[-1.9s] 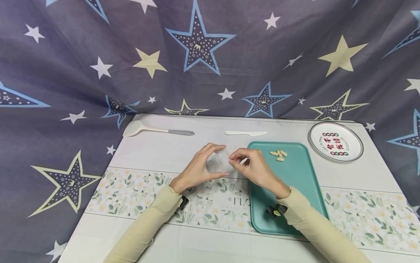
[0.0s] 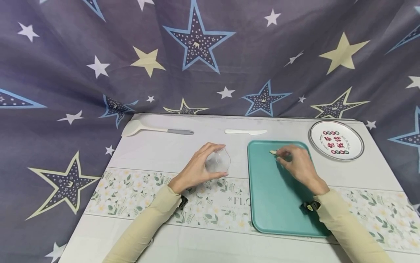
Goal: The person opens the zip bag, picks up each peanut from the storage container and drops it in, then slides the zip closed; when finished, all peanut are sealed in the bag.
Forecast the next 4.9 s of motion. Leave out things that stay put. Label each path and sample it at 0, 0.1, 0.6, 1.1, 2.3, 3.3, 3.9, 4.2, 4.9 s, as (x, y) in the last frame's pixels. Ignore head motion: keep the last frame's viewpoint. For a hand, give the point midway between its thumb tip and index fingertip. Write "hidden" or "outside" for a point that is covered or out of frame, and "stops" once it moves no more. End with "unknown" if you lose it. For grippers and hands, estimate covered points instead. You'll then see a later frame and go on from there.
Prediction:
peanut in shell: hidden hidden hidden (272, 161) (235, 161) hidden hidden hidden hidden
right hand: (273, 156) (273, 156) (272, 160) (267, 161) (229, 162) (221, 163) (241, 160) (254, 156) (272, 149)

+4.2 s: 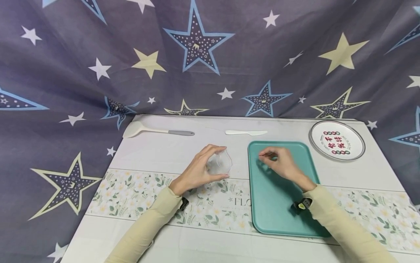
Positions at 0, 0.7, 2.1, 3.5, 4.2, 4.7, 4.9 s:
peanut in shell: hidden hidden (280, 147) (227, 164) hidden hidden hidden
right hand: (255, 157) (272, 150) (273, 147) (222, 164) (222, 162) (241, 155) (249, 153)

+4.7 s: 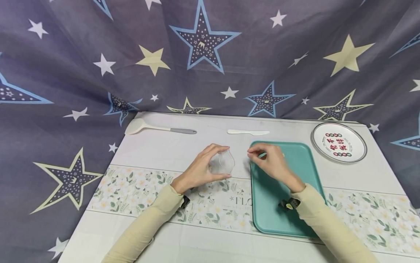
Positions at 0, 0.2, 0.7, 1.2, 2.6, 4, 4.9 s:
peanut in shell: hidden hidden hidden (280, 151) (267, 152) (226, 161) hidden
right hand: (243, 154) (252, 153) (267, 150) (275, 149) (262, 151) (221, 162) (235, 156)

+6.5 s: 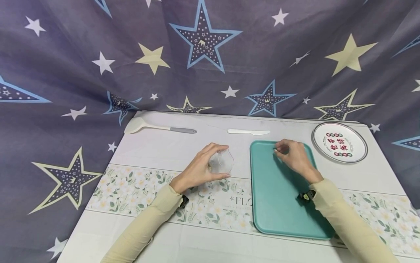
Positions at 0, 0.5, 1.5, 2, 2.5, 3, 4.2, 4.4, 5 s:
clear plastic zip bag: (221, 163) (221, 162) (221, 163) (222, 163) (220, 163) (221, 164) (222, 166) (223, 167) (227, 169)
peanut in shell: (276, 150) (276, 151) (250, 156) (235, 161) (229, 161) hidden hidden hidden hidden
left hand: (225, 161) (225, 161) (225, 161) (225, 161) (225, 161) (225, 161) (228, 162) (229, 162) (219, 151)
right hand: (271, 149) (271, 150) (245, 155) (229, 160) (224, 161) (229, 158) (224, 162) (227, 161) (230, 155)

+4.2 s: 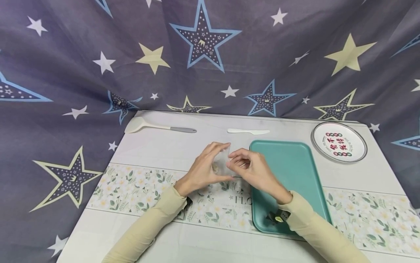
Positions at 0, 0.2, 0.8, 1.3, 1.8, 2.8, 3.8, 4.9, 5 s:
clear plastic zip bag: (222, 165) (223, 166) (226, 168) (228, 173) stops
left hand: (228, 161) (229, 161) (218, 150) (217, 156) (215, 150) (216, 152) (215, 152) (212, 151) (211, 151)
right hand: (224, 161) (226, 161) (230, 154) (228, 156) (223, 153) (218, 153) (220, 154) (229, 155) (230, 155)

